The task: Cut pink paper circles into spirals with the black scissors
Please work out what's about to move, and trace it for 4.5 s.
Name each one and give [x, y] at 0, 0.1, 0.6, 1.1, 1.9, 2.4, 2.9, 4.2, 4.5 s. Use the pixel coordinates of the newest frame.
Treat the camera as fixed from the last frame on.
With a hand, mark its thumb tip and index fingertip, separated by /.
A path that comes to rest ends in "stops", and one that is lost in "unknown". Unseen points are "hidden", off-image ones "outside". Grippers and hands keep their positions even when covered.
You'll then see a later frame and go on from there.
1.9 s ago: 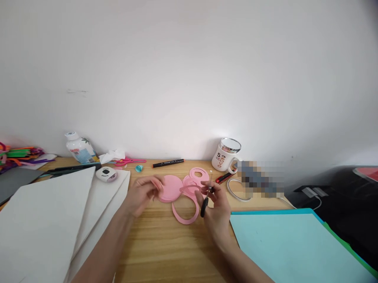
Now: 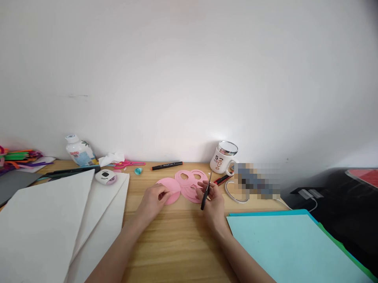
black scissors: [206, 193] [206, 193] [200, 198] [204, 196] [189, 210] [189, 211] [189, 210] [194, 205] [196, 204]
pink paper circle: [168, 189] [170, 190] [184, 195] [183, 187] [171, 184] [171, 185] [171, 186] [179, 181] [186, 180]
left hand: [170, 191]/[169, 198] [164, 183]/[164, 187] [174, 185]/[170, 187] [183, 196]/[179, 207] [179, 194]/[176, 204] [179, 194]/[179, 198] [180, 195]/[179, 203] [181, 193]/[173, 213] [179, 192]/[184, 192]
right hand: [198, 187]/[202, 182] [197, 187]/[201, 182] [188, 197]/[190, 192] [191, 194]/[195, 192] [177, 219]/[179, 207] [178, 217]/[182, 211] [178, 214]/[182, 211] [185, 205]/[186, 204] [187, 200]/[189, 201]

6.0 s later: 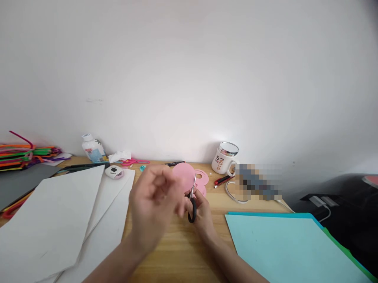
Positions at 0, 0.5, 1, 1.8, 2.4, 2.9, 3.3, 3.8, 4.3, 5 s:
pink paper circle: [184, 178] [184, 177] [171, 183] stops
right hand: [183, 198]/[186, 199] [181, 200]/[184, 200] [176, 206]/[180, 203] [175, 208]/[179, 202] [176, 207]/[179, 202] stops

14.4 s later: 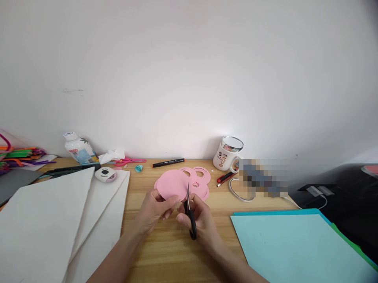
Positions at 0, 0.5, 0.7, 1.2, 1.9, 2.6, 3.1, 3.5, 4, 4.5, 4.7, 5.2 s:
left hand: [181, 197]/[175, 209] [180, 196]/[175, 205] [180, 196]/[172, 207] [178, 191]/[173, 202] [180, 196]/[175, 204] [178, 193]/[170, 203] [179, 194]/[171, 204] [180, 196]/[177, 203] [178, 194]/[170, 204] [177, 191]/[172, 200] [180, 195]/[172, 205] [179, 195]/[172, 203]

